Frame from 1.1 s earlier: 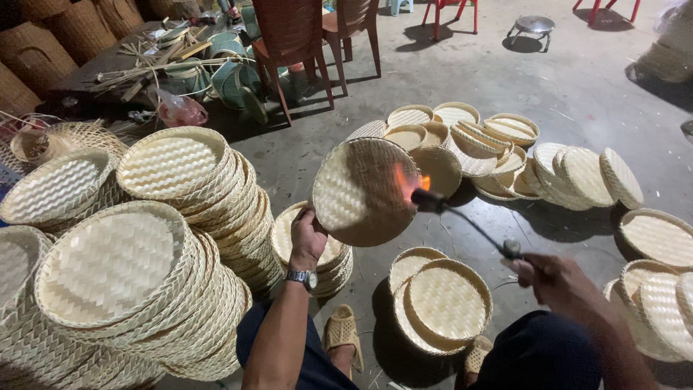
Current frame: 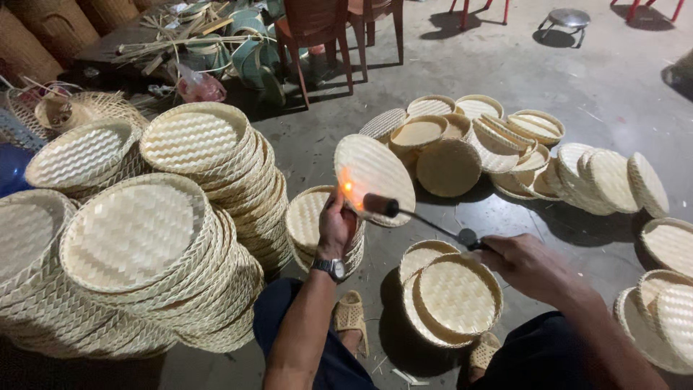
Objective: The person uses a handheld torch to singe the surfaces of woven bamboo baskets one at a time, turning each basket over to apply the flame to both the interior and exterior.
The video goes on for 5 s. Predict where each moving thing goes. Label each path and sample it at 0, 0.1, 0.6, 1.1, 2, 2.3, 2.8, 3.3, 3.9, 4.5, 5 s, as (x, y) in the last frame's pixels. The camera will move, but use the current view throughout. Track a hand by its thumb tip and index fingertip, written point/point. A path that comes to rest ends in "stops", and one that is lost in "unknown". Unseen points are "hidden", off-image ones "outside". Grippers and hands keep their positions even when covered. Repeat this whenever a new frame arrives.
handheld gas torch: (435, 226) (439, 223) (468, 229) (492, 236) (467, 202) (502, 199) (519, 194) (536, 212) (552, 226) (559, 239) (566, 231)
round woven bamboo basket: (375, 180) (366, 179) (349, 178) (366, 170) (395, 196) (373, 192) (328, 201) (323, 220) (317, 225) stops
round woven bamboo basket: (458, 296) (458, 296) (458, 296) (458, 296) (458, 296) (458, 296) (458, 296) (458, 296) (459, 302) (469, 314) (433, 247)
left hand: (336, 190)/(346, 179) (327, 190)/(337, 180) (309, 195)/(316, 188) (310, 185)/(315, 177) (362, 182)/(372, 180) (355, 180)/(361, 174) (346, 216)/(350, 217) (359, 248)/(358, 242) (434, 312)/(430, 318) (432, 242)/(430, 245) unknown
right hand: (478, 254)/(483, 253) (480, 260)/(480, 258) (506, 269)/(502, 266) (534, 272)/(540, 291) (521, 246)/(510, 239) (534, 237)/(528, 234) (543, 227)/(560, 234) (558, 249)/(569, 250) (573, 266)/(577, 264) (564, 279)/(579, 292) (568, 273)/(581, 283)

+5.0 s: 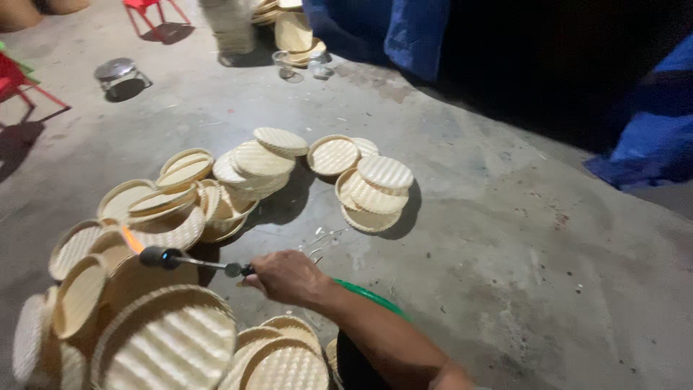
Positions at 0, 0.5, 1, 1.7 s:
handheld gas torch: (206, 263) (186, 255) (157, 358) (141, 327)
round woven bamboo basket: (174, 379) outside outside outside
right hand: (244, 283)/(262, 274) (232, 272)/(239, 262) (211, 348)/(226, 332) (198, 330)/(206, 317)

